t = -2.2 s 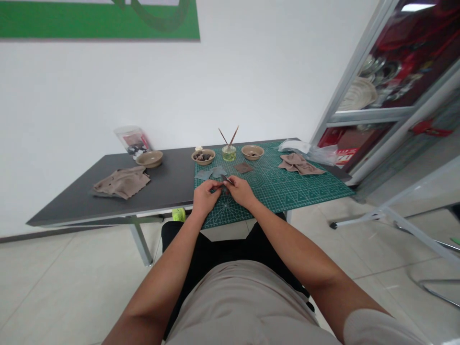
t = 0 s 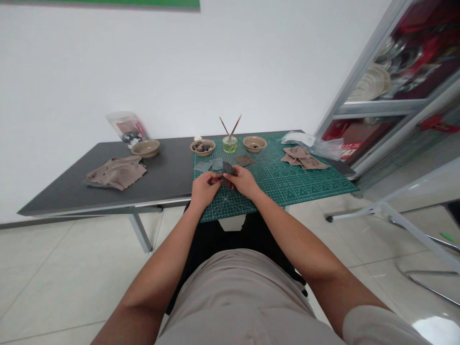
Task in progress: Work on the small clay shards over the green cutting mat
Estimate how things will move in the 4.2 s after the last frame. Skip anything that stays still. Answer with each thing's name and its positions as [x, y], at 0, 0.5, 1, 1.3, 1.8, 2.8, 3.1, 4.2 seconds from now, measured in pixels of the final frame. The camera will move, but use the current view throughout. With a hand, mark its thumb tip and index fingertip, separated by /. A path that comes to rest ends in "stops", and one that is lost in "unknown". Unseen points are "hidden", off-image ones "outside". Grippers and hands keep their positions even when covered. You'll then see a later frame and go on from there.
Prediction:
dark gray sandpaper piece: [228, 169] [226, 169] [227, 168] [226, 167] [227, 168] [220, 190] [219, 189] [228, 186]
small dark brown clay shard: [220, 177] [219, 177] [219, 177] [220, 177] [220, 178] [204, 170] [205, 170] [222, 182]
left hand: [220, 182]/[220, 180] [220, 181]/[220, 180] [219, 179]/[220, 177] [219, 181]/[221, 179] [219, 179]/[221, 176] [208, 168]/[205, 165] [209, 169]/[207, 166] [222, 186]/[223, 182]
right hand: [224, 175]/[226, 177] [223, 173]/[223, 180] [223, 175]/[221, 179] [223, 172]/[223, 180] [223, 172]/[222, 179] [227, 189]/[220, 184] [223, 195]/[220, 181] [227, 178]/[225, 175]

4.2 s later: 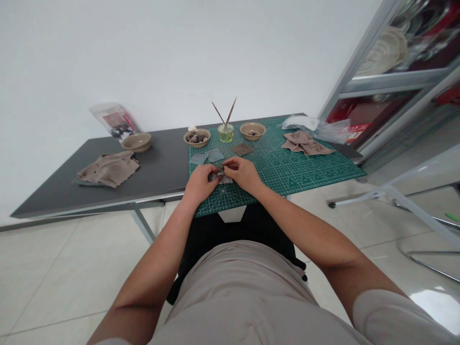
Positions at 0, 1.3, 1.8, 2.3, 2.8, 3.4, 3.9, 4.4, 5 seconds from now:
dark gray sandpaper piece: [225, 178] [215, 178] [217, 178] [222, 178] stops
right hand: [224, 169]/[222, 166] [217, 181]/[216, 183] [220, 179]/[217, 180] [226, 178]/[222, 178] stops

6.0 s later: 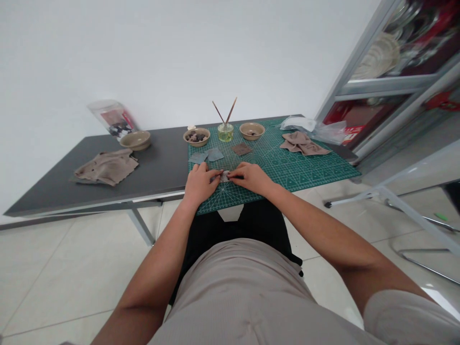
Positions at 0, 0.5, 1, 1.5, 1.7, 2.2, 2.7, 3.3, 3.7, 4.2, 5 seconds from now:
dark gray sandpaper piece: [225, 176] [226, 175] [223, 176] [225, 175] [222, 176] [222, 176] [223, 177] [224, 177] [223, 175] [224, 177] [216, 173]
right hand: [231, 179]/[226, 176] [231, 178]/[225, 177] [227, 178]/[221, 177] [226, 180]/[221, 177] [226, 177]/[223, 175] [226, 180]/[221, 178] [228, 180]/[224, 176] [231, 177]/[227, 174] [232, 177]/[228, 173] [229, 177]/[226, 174] [216, 175]/[216, 171]

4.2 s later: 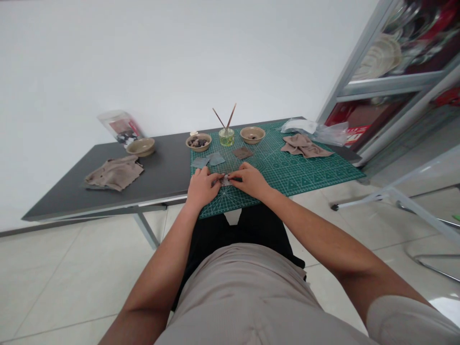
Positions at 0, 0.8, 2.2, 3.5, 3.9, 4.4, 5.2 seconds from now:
dark gray sandpaper piece: [226, 180] [218, 177] [268, 138] [266, 152] stops
brown sandpaper square: [243, 152] [243, 152] [243, 152] [236, 157] [237, 153] [241, 139] [223, 168]
small dark brown clay shard: [221, 177] [214, 178] [204, 170] [204, 175] [204, 175] [204, 176] [211, 169]
left hand: [219, 180]/[222, 175] [216, 181]/[221, 173] [210, 172]/[208, 168] [209, 174]/[210, 173] [210, 175]/[210, 173] [209, 174]/[210, 173] [219, 171]/[215, 168]
right hand: [232, 180]/[228, 178] [218, 179]/[218, 175] [265, 144]/[265, 141] [225, 164]/[224, 155] [234, 156]/[237, 152] [246, 140]/[245, 142] [225, 164]/[224, 166]

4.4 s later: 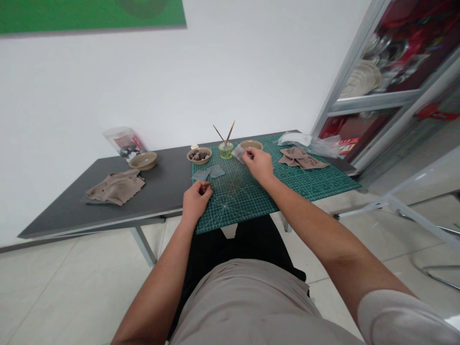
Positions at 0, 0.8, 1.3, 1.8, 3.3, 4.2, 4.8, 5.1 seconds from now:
brown sandpaper square: [239, 152] [223, 181] [231, 175] [221, 183] [225, 187] [224, 185] [226, 187] [228, 188]
small dark brown clay shard: [204, 189] [211, 182] [207, 181] [211, 182] [214, 187] [213, 187] [214, 186] [217, 186]
left hand: [210, 187]/[210, 186] [219, 184]/[215, 181] [214, 183]/[211, 175] [216, 187]/[216, 183] stops
right hand: [244, 153]/[243, 155] [225, 177]/[224, 179] [228, 174]/[230, 172] [215, 188]/[214, 180] [217, 185]/[222, 184] [215, 187]/[222, 186] [216, 186]/[220, 185] [218, 184]/[221, 183]

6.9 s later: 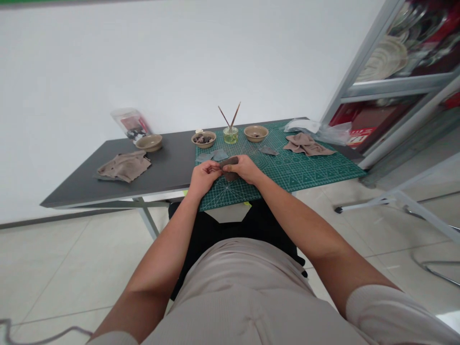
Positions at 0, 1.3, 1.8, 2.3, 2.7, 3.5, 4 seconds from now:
left hand: [223, 172]/[221, 169] [231, 166]/[226, 162] [222, 166]/[219, 160] [219, 171]/[220, 169] [220, 170]/[220, 170] stops
right hand: [222, 170]/[224, 167] [229, 159]/[226, 160] [227, 159]/[229, 157] [220, 164]/[220, 163] [222, 164]/[223, 166] [223, 165]/[221, 166] [225, 162]/[224, 165]

